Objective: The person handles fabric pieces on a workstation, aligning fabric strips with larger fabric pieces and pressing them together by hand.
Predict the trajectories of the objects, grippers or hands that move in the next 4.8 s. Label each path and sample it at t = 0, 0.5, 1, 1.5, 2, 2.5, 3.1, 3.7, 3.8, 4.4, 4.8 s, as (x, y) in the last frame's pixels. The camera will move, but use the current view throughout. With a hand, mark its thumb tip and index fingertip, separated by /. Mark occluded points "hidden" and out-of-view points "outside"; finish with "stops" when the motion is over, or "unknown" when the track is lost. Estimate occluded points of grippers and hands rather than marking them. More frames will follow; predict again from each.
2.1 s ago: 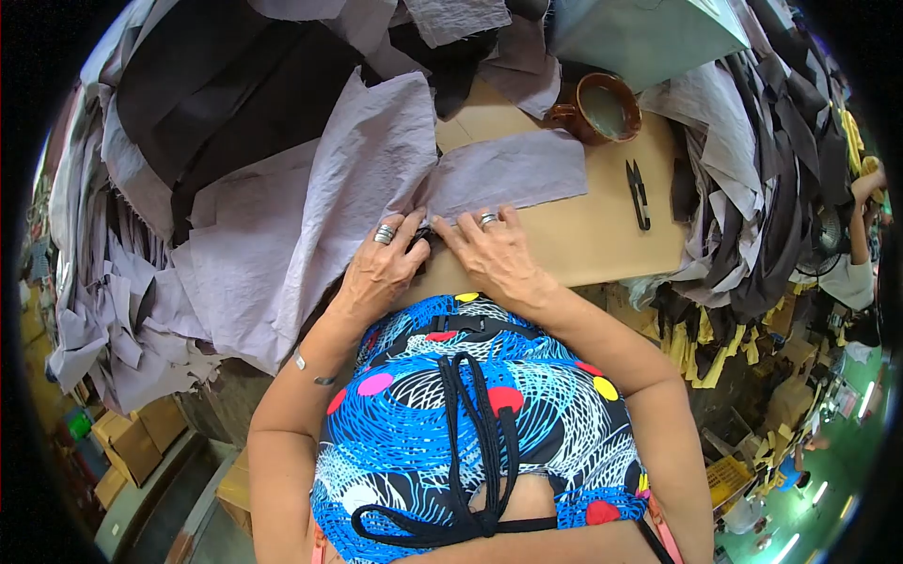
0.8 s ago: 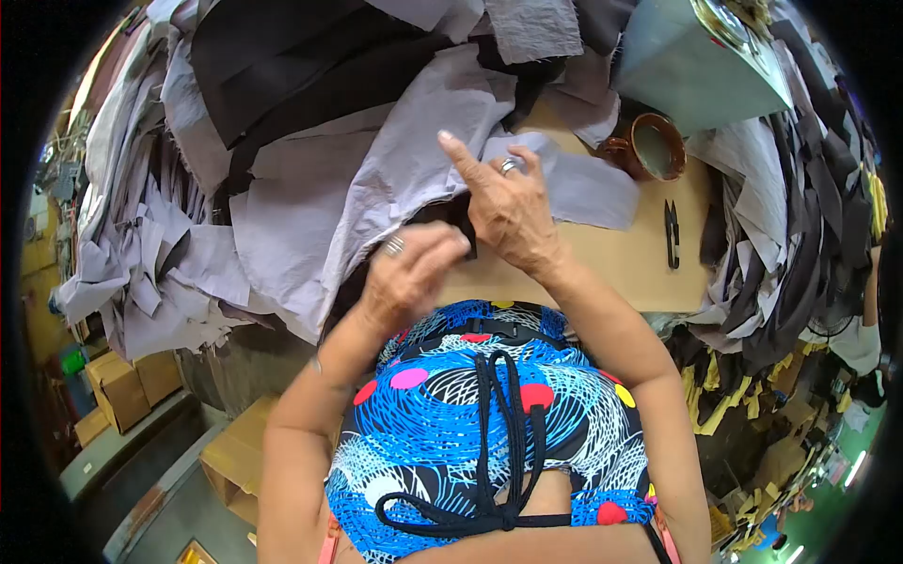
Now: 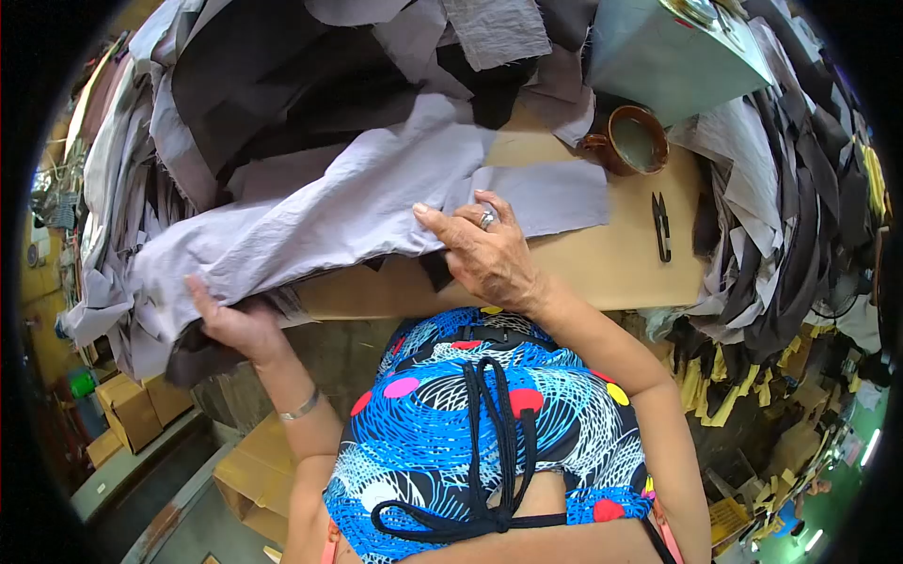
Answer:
dark fabric piece with lavender lining and strips: (332, 211) (299, 228) (293, 180) (299, 194) (295, 217) (303, 214) (263, 214) (346, 148) (339, 162) (348, 148) (357, 137)
left hand: (190, 282)/(201, 257) (133, 298)/(125, 293) (362, 220)/(365, 218) (384, 241)/(387, 216) (420, 237)/(412, 205) (454, 266)/(467, 228) (252, 237)/(260, 192) (498, 130)/(517, 118) (486, 148)/(507, 126) (498, 124)/(518, 109) (513, 133)/(529, 115)
right hand: (447, 251)/(415, 208) (446, 278)/(438, 210) (605, 189)/(628, 153) (441, 191)/(386, 157) (500, 227)/(462, 195) (522, 238)/(486, 209) (445, 273)/(417, 208) (519, 264)/(552, 202) (517, 262)/(550, 201) (504, 273)/(520, 206) (510, 283)/(512, 231)

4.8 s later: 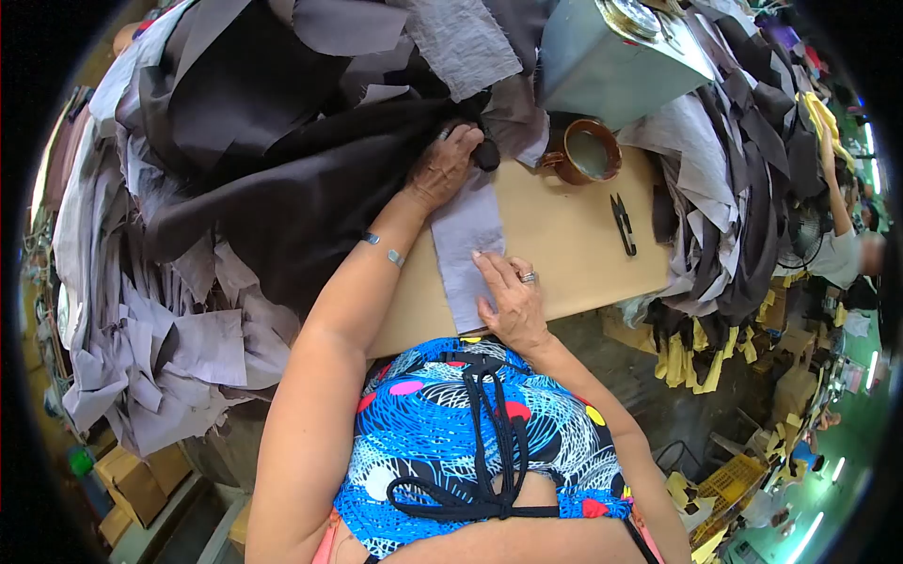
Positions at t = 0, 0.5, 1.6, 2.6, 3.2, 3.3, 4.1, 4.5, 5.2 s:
dark fabric piece with lavender lining and strips: (317, 183) (298, 192) (294, 195) (299, 208) (294, 213) (292, 216) (296, 213) stops
left hand: (466, 156)/(479, 138) (448, 157)/(453, 140) (437, 152)/(440, 134) (436, 154)/(439, 137) (432, 153)/(438, 136) (433, 153)/(439, 136) (453, 144)/(449, 134) stops
right hand: (483, 301)/(478, 254) (481, 299)/(463, 260) (472, 303)/(452, 280) (581, 194)/(581, 153) (475, 222)/(467, 199) (464, 229)/(457, 206) (475, 189)/(456, 171) (468, 197)/(453, 187) (478, 219)/(454, 208)

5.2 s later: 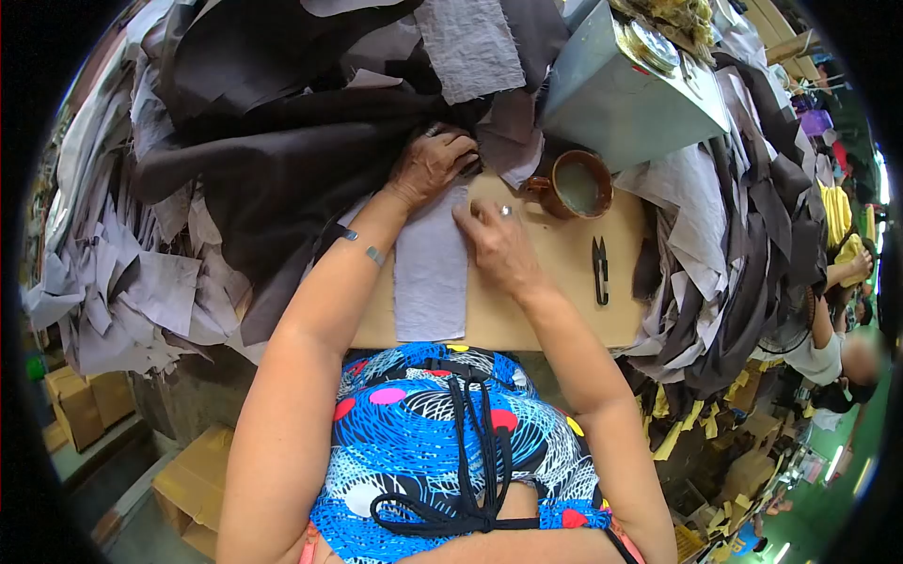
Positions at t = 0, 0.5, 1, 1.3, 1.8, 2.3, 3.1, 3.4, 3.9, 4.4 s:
dark fabric piece with lavender lining and strips: (303, 176) (309, 173) (295, 171) (296, 176) (295, 178) (293, 171) (300, 167) (296, 153) (327, 167) (347, 178)
left hand: (473, 156)/(471, 146) (470, 157)/(471, 145) (473, 156)/(466, 141) (469, 156)/(463, 145) (472, 156)/(464, 144) (467, 150)/(461, 140) (437, 163)/(447, 126) (393, 121)/(394, 113) (372, 30)/(377, 27) (389, 51)/(388, 50)
right hand: (477, 233)/(457, 216) (608, 215)/(595, 195) (560, 238)/(554, 223) (474, 234)/(451, 219) (481, 271)/(455, 262) (481, 315)/(456, 301) (526, 291)/(516, 266) (487, 301)/(469, 275) (416, 269)/(422, 208) (357, 324)/(308, 317)

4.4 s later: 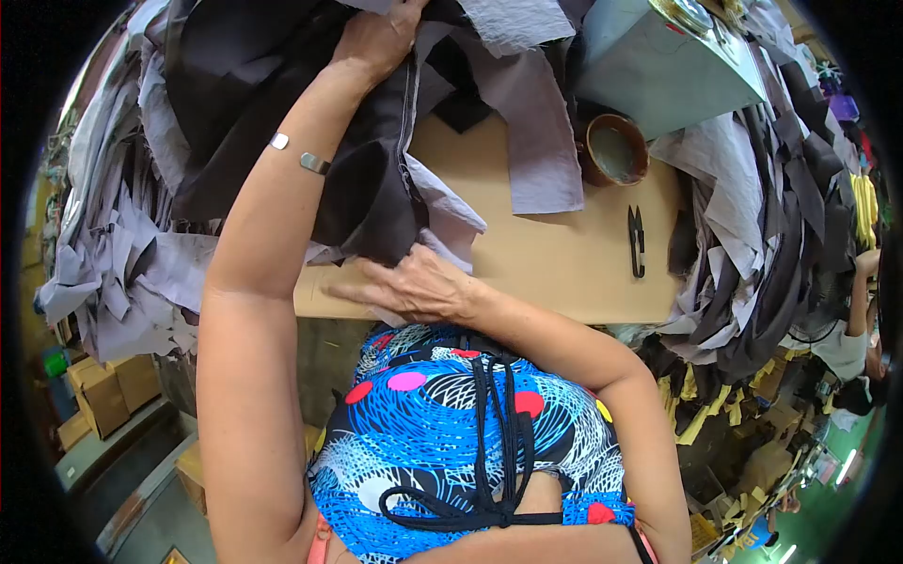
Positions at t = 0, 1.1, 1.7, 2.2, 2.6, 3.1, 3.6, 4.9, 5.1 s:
dark fabric piece with lavender lining and strips: (367, 141) (354, 144) (407, 206) (303, 116) (391, 83) (389, 118) (406, 103) (394, 113) (395, 109)
left hand: (406, 11)/(405, 11) (415, 258)/(423, 195) (414, 220)/(428, 184) (231, 76)/outside (521, 105)/(534, 95) (502, 146)/(514, 132) (487, 89)/(488, 73) (414, 92)/(448, 84) (413, 90)/(447, 81)
right hand: (381, 293)/(329, 288) (571, 315)/(566, 221) (649, 346)/(724, 233) (505, 292)/(526, 216) (517, 273)/(531, 222) (515, 276)/(518, 222) (510, 280)/(504, 231) (632, 206)/(620, 186) (534, 182)/(515, 167)

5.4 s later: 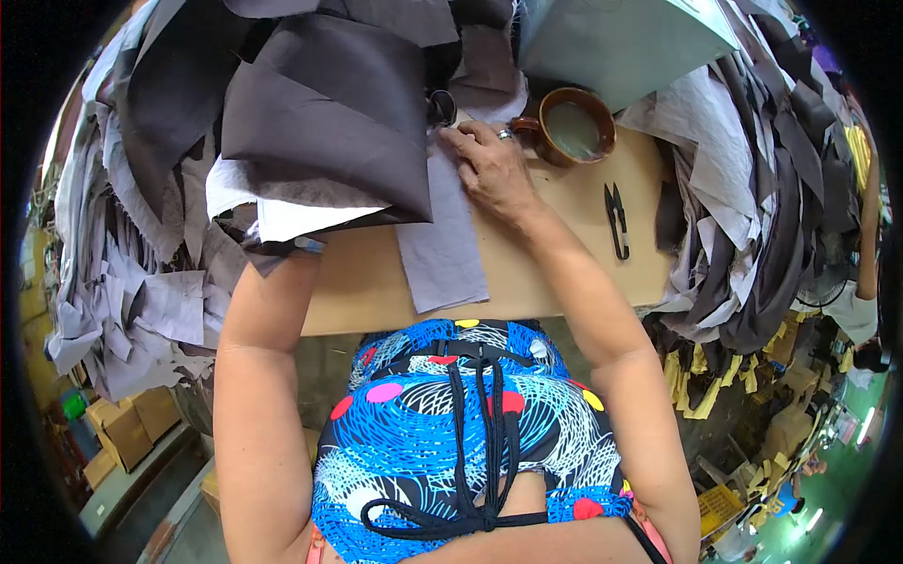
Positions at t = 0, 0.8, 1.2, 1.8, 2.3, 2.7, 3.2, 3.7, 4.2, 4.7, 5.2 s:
dark fabric piece with lavender lining and strips: (334, 127) (337, 124) (334, 126) (331, 132) (331, 133) (330, 136) (325, 147) (327, 147) (327, 150) (331, 148) (336, 130)
left hand: (341, 100)/(379, 81) (336, 100)/(369, 81) (334, 103)/(364, 84) (340, 107)/(368, 88) (343, 109)/(370, 93) (349, 109)/(373, 94) (343, 112)/(367, 96) (342, 111)/(364, 99) (356, 113)/(375, 103) (383, 107)/(388, 96) (393, 99)/(391, 90)
right hand: (465, 157)/(444, 133) (463, 159)/(440, 137) (471, 165)/(445, 152) (470, 186)/(443, 173) (485, 213)/(459, 194) (602, 164)/(582, 144) (567, 190)/(547, 180) (500, 269)/(467, 266) (501, 300)/(476, 290) (491, 314)/(475, 299) (518, 298)/(495, 283)

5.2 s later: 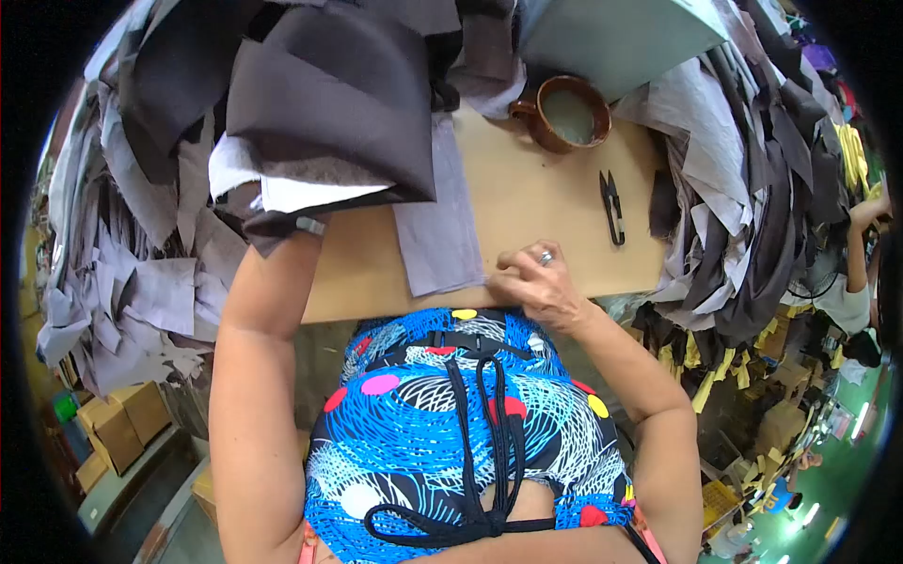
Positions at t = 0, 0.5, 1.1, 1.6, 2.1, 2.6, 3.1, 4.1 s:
dark fabric piece with lavender lining and strips: (334, 113) (282, 57) (260, 71) (209, 17) (218, 22) (235, 7) (223, 11) outside
dark fabric piece with lavender lining and strips: (717, 124) (717, 124) (717, 124) (717, 124) (717, 124) (717, 124) (738, 132) (784, 182)
left hand: (393, 83)/(390, 75) (422, 32)/outside outside unknown
right hand: (515, 284)/(492, 267) (552, 239)/(549, 208) (549, 236)/(545, 206) (540, 244)/(537, 209) (539, 252)/(533, 214) (740, 204)/(757, 174) (776, 202)/(800, 168) (819, 205)/(853, 191)

